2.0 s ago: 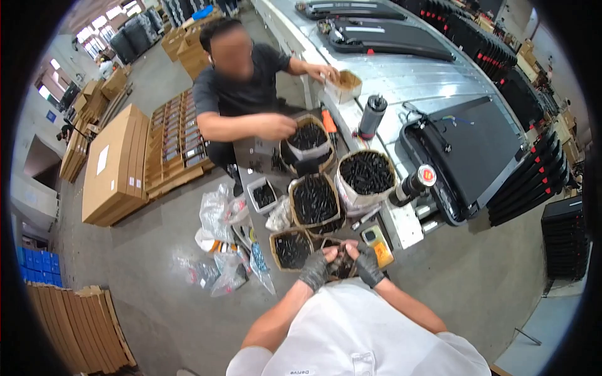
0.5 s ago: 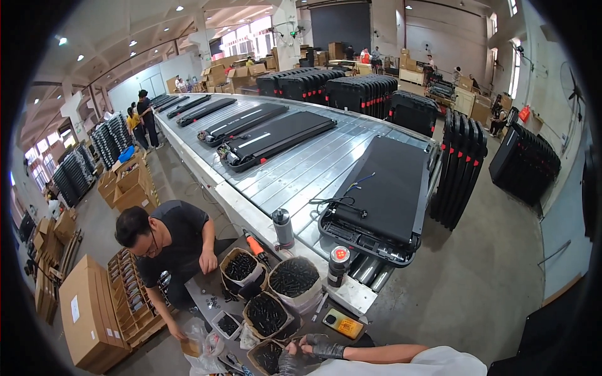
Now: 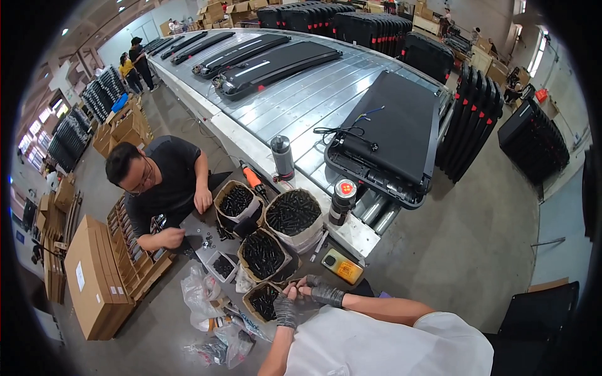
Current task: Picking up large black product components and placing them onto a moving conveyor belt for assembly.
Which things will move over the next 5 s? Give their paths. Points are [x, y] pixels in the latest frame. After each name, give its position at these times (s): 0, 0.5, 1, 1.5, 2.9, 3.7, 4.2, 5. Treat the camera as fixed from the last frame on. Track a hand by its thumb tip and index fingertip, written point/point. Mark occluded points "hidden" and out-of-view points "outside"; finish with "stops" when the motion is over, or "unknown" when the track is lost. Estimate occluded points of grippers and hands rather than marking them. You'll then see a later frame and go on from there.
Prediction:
black treadmill deck: [390, 136] [390, 136] [390, 136] [388, 133] [355, 121] [336, 109] stops
handful of black bolts: [298, 290] [314, 295] [387, 271] hidden [388, 221] [411, 198] [408, 234] [330, 306]
left hand: [294, 288]/[295, 284] [316, 297]/[317, 294] [386, 267]/[387, 263] [399, 221]/[398, 225] [393, 221]/[386, 221] [413, 198]/[408, 198] [408, 236]/[403, 235] [326, 309]/[328, 306]
right hand: [302, 289]/[300, 288] [350, 291]/[341, 288] [432, 213]/[428, 209] [412, 203]/[414, 208] [350, 182]/[354, 183] [426, 174]/[412, 176] [415, 212]/[408, 215] [333, 300]/[331, 299]

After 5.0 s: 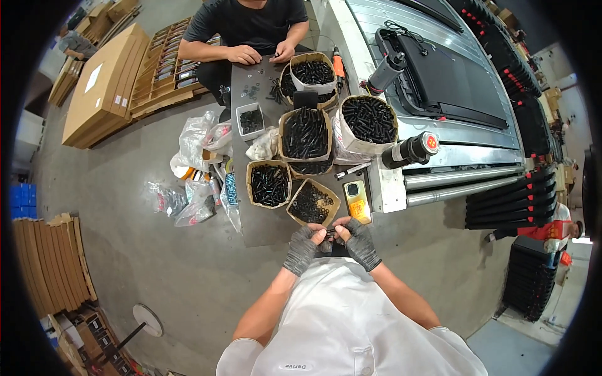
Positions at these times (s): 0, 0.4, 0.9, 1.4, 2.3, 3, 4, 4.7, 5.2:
handful of black bolts: [329, 231] [322, 235] [294, 242] [290, 228] [302, 200] [304, 201] [308, 190] [300, 187] [301, 188]
left hand: [324, 231]/[326, 230] [316, 231]/[321, 231] [288, 235]/[294, 235] [285, 220]/[291, 219] [299, 200]/[304, 199] [296, 197]/[304, 197] [302, 191]/[305, 191] [297, 184]/[300, 182] [297, 188]/[302, 183]
right hand: [338, 227]/[335, 226] [328, 231]/[325, 229] [308, 214]/[311, 210] [310, 208]/[311, 209] [317, 204]/[315, 203] [316, 200]/[316, 198] [318, 188]/[316, 186] [306, 188]/[303, 181] [304, 190]/[305, 182]

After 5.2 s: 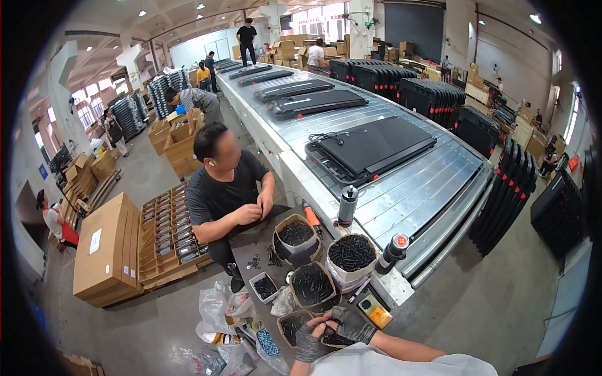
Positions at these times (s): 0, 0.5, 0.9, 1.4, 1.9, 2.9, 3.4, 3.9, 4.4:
handful of black bolts: [325, 322] [325, 325] [316, 277] [303, 274] hidden hidden hidden hidden hidden
handful of black bolts: hidden hidden hidden hidden [296, 331] [300, 338] [310, 341] [320, 336] [326, 333]
left hand: [322, 324]/[324, 319] [324, 330]/[323, 324] [302, 341]/[303, 337] [301, 343]/[302, 341] [305, 338]/[301, 333] [302, 336]/[299, 333] [308, 338]/[306, 337] [320, 334]/[318, 331] [326, 333]/[324, 331]
right hand: [328, 323]/[326, 317] [332, 324]/[329, 319] [315, 278]/[313, 275] [306, 273]/[303, 272] [317, 293]/[315, 287] [340, 336]/[335, 329] [342, 326]/[338, 325] stops

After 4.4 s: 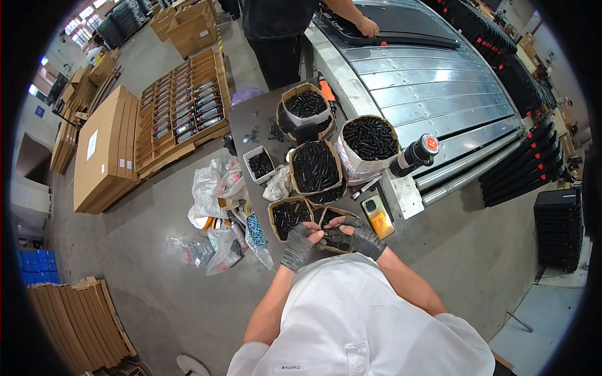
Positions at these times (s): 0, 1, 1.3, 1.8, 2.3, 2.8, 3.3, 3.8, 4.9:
handful of black bolts: [322, 232] [324, 229] [324, 230] [323, 226] [327, 228] [322, 224] [324, 225] [325, 228] [317, 206]
left hand: [321, 232]/[319, 228] [320, 229]/[318, 227] [323, 230]/[321, 228] [320, 226]/[322, 226] [326, 228]/[328, 221] [318, 222]/[320, 216] [318, 225]/[320, 218] [325, 229]/[325, 223] [314, 206]/[317, 202]
right hand: [342, 228]/[333, 224] [339, 225]/[334, 221] [337, 225]/[331, 222] [334, 224]/[330, 218] [331, 228]/[332, 220] [333, 226]/[332, 218] [335, 227]/[334, 219] [331, 230]/[331, 222] [321, 210]/[321, 204]

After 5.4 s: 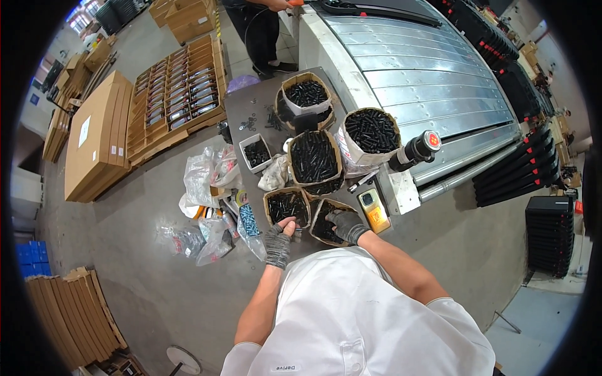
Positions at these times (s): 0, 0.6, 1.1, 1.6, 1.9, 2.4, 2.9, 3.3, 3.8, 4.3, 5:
handful of black bolts: [293, 226] [298, 228] [313, 219] [316, 217] [316, 216] [315, 214] [317, 215] [315, 214] [320, 210] [319, 208] [326, 147]
left hand: [293, 222]/[294, 218] [297, 224]/[300, 221] [311, 217]/[314, 213] [311, 213]/[314, 209] [310, 211]/[313, 207] [309, 209]/[312, 207] [311, 210]/[312, 206] [310, 209]/[312, 206] [317, 213]/[317, 208] [321, 212]/[320, 203] [297, 218]/[297, 213]
right hand: [335, 227]/[329, 219] [333, 222]/[332, 219] [339, 217]/[336, 216] [330, 221]/[328, 216] [330, 218]/[328, 213] [329, 216]/[327, 211] [327, 216]/[322, 212] [325, 218]/[325, 213] [323, 216]/[324, 203] [326, 207]/[323, 202] [330, 147]/[326, 146]

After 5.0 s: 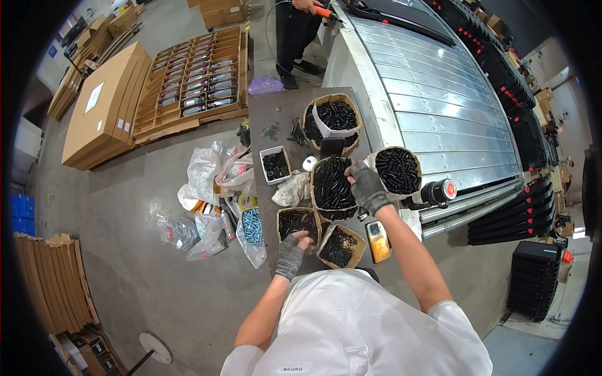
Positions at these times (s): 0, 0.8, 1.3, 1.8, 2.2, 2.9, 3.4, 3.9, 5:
handful of black bolts: hidden hidden [297, 218] [309, 235] [320, 247] [329, 238] [332, 232] [293, 248] [323, 248]
left hand: [307, 239]/[307, 233] [301, 232]/[304, 221] [300, 227]/[299, 220] [308, 238]/[306, 231] [317, 248]/[315, 241] [332, 242]/[332, 231] [331, 236]/[330, 225] [297, 246]/[297, 245] [324, 245]/[323, 245]
right hand: [353, 176]/[349, 174] [345, 215]/[345, 209] [350, 261]/[351, 257] [321, 243]/[318, 238] [336, 243]/[332, 240] [335, 245]/[332, 235] [334, 238]/[331, 227] [332, 251]/[331, 240] [349, 247]/[344, 249]

